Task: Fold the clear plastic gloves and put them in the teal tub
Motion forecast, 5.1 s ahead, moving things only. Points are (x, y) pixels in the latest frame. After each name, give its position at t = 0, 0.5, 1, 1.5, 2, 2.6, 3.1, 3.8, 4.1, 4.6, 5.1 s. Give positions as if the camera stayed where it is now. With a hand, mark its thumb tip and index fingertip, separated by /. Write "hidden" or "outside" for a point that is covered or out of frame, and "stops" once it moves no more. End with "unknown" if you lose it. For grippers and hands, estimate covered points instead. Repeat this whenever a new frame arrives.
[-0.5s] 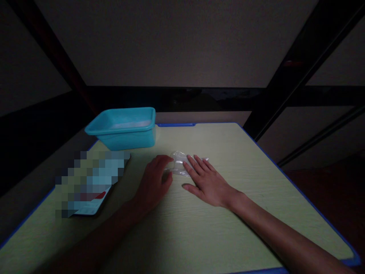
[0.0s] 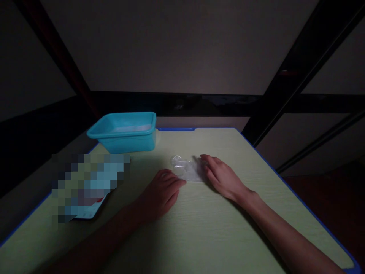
clear plastic glove: (189, 169) (187, 175) (186, 175) (186, 177) (188, 176) (188, 175) (188, 175) (187, 175) (186, 179) stops
left hand: (178, 188)/(187, 186) (161, 173)/(171, 169) (174, 186)/(182, 187) (178, 185)/(180, 186) (177, 183)/(180, 186) (177, 180)/(174, 191) (178, 179)/(176, 169) (179, 181)/(185, 173) (183, 189)/(190, 172) (185, 194)/(188, 173) (185, 193)/(187, 174)
right hand: (206, 167)/(200, 159) (204, 179)/(199, 181) (199, 190)/(200, 192) (195, 195)/(191, 191) (197, 184)/(197, 186) (197, 175)/(200, 182) (198, 174)/(198, 176) (196, 179)/(192, 178) (183, 192)/(182, 168) (181, 197)/(185, 171) (183, 198)/(185, 172)

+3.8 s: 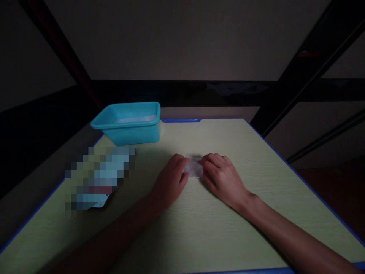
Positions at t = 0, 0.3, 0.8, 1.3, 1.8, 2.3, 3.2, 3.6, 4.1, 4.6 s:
clear plastic glove: (194, 167) (193, 170) (194, 168) (194, 171) (198, 165) (198, 166) (189, 164) (175, 132) (175, 133) (186, 113)
teal plastic tub: (129, 123) (129, 123) (129, 123) (129, 123) (129, 123) (129, 123) (129, 123) (129, 123) (136, 123) (157, 128)
left hand: (186, 172)/(192, 165) (191, 180)/(198, 163) (193, 185)/(195, 165) (192, 184)/(195, 166) (190, 183)/(196, 166) (188, 169)/(191, 176) (184, 161)/(180, 153) (131, 130)/(131, 130) (136, 135)/(136, 136) (147, 143)/(153, 138)
right hand: (204, 170)/(199, 169) (191, 183)/(189, 159) (189, 188)/(192, 162) (191, 189)/(192, 164) (201, 178)/(197, 177) (205, 174)/(208, 160) (192, 158)/(184, 159) (178, 127)/(173, 128) (179, 126)/(174, 128) (190, 108)/(181, 98)

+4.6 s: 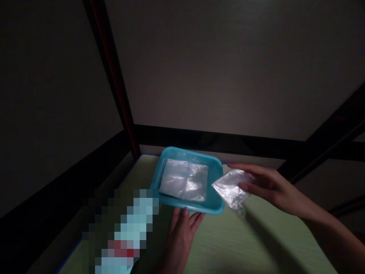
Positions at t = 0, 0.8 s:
clear plastic glove: (234, 190) (198, 190)
right hand: (239, 185)/(227, 169) (199, 183)/(194, 191)

